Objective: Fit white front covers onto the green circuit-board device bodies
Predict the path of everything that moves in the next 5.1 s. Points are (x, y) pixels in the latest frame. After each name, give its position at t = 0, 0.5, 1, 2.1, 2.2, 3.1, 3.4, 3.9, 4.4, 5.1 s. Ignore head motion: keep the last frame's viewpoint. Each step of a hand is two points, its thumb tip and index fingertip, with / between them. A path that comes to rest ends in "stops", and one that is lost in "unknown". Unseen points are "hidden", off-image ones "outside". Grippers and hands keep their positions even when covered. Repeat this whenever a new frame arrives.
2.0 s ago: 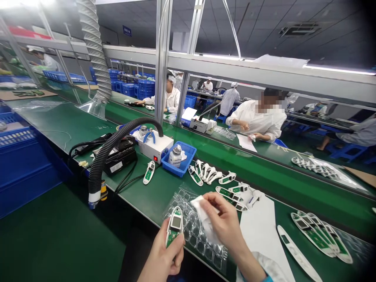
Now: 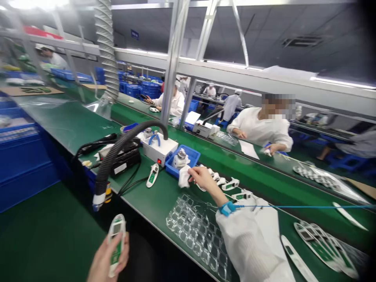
device body with green circuit board: (116, 244) (148, 247) (180, 249) (162, 228) (161, 228) (164, 232) (165, 233) (165, 233) (163, 235) (72, 244)
white front cover: (297, 259) (299, 246) (265, 259) (182, 228) (180, 229) (181, 242) (184, 244) (184, 244) (183, 244) (72, 232)
right hand: (191, 168)/(190, 175) (290, 246)/(286, 246) (251, 261)/(247, 257) (195, 199)/(195, 202) (195, 199)/(194, 202) (188, 220)/(189, 227) (187, 221)/(186, 228) (186, 223)/(186, 230) (182, 229)/(186, 231) (94, 208)/(85, 230)

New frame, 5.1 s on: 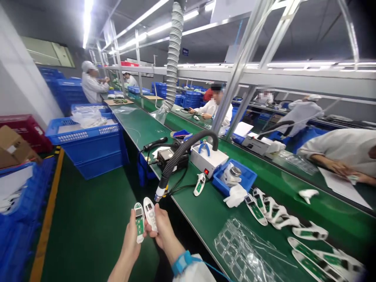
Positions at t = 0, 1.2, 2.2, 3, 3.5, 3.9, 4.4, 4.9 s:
device body with green circuit board: (139, 222) (153, 238) (170, 254) (141, 215) (151, 237) (155, 249) (159, 251) (175, 247)
white front cover: (150, 215) (176, 243) hidden (152, 213) (170, 233) (183, 248) (190, 252) (193, 251)
left hand: (137, 208)/(145, 215) (151, 222)/(161, 230) (173, 238)/(175, 236) (143, 203)/(147, 212) (152, 220)/(160, 223) (154, 231)/(163, 233) (159, 233)/(166, 235) (193, 252)/(185, 252)
right hand: (156, 199)/(148, 215) (183, 234)/(170, 236) unknown

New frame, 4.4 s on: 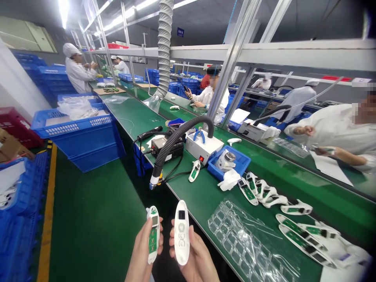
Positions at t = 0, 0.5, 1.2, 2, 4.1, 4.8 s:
white wiping cloth: (229, 180) (229, 180) (232, 180) (184, 241) (240, 185) (240, 185)
device body with green circuit board: (153, 233) (168, 229) (173, 224) (170, 238) hidden (253, 258)
white front cover: (182, 233) (185, 232) (188, 229) (184, 247) hidden outside
left hand: (152, 218)/(160, 218) (185, 233)/(178, 232) (188, 228)/(183, 236) (182, 244)/(183, 237) unknown
right hand: (190, 224)/(174, 222) (194, 232)/(179, 228) (235, 174)/(238, 180) (195, 245)/(185, 245) (254, 209)/(245, 208) outside/(272, 275)

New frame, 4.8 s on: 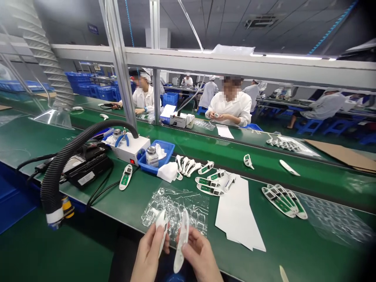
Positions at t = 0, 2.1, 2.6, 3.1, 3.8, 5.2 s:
device body with green circuit board: (161, 230) (224, 250) (225, 221) (228, 227) (224, 229) (252, 148)
white front cover: (182, 240) (229, 253) (224, 215) (229, 229) (225, 230) (252, 146)
white front cover: (288, 168) (288, 168) (288, 168) (288, 168) (288, 168) (221, 147)
device body with green circuit board: (248, 161) (248, 161) (248, 161) (248, 161) (248, 161) (190, 145)
right hand: (182, 244)/(177, 231) (233, 243)/(218, 235) (242, 216)/(240, 217) (236, 215)/(238, 221) (231, 213)/(232, 221) (222, 151)/(223, 150)

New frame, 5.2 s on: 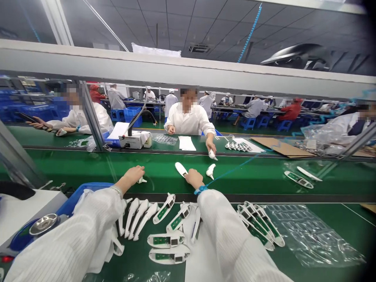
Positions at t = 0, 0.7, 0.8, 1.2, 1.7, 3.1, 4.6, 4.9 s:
white front cover: (182, 170) (282, 232) outside outside hidden hidden hidden hidden
device body with green circuit board: (141, 179) (232, 244) (242, 250) (257, 256) stops
device body with green circuit board: (196, 223) (196, 223) (196, 223) (199, 215) outside outside outside outside
left hand: (146, 179)/(145, 175) (238, 244)/(234, 254) (244, 251)/(239, 253) (211, 226)/(205, 215) outside outside unknown
right hand: (184, 173)/(186, 171) (285, 210)/(282, 209) (322, 234)/(311, 232) outside outside outside outside outside

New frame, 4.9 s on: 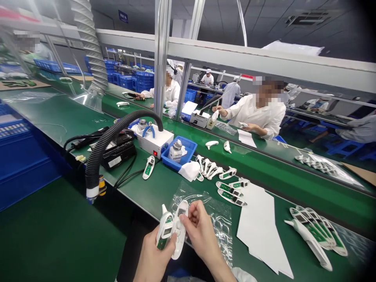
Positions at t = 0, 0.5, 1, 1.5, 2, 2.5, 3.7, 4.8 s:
white front cover: (179, 230) (103, 224) (99, 221) (96, 223) (98, 244) (121, 254) (143, 244) (245, 256)
device body with green circuit board: (165, 230) (78, 247) (84, 229) (83, 231) (74, 262) (90, 259) (138, 242) (247, 263)
left hand: (177, 232)/(175, 236) (72, 236)/(92, 234) (77, 218)/(94, 224) (75, 220)/(90, 224) (67, 247)/(89, 244) (80, 245)/(103, 236) (149, 241)/(147, 228) (263, 256)/(255, 254)
right hand: (182, 215)/(189, 215) (101, 211)/(101, 223) (102, 204)/(96, 223) (99, 206)/(94, 222) (104, 226)/(88, 243) (128, 241)/(112, 247) (139, 262)/(137, 242) (284, 257)/(278, 256)

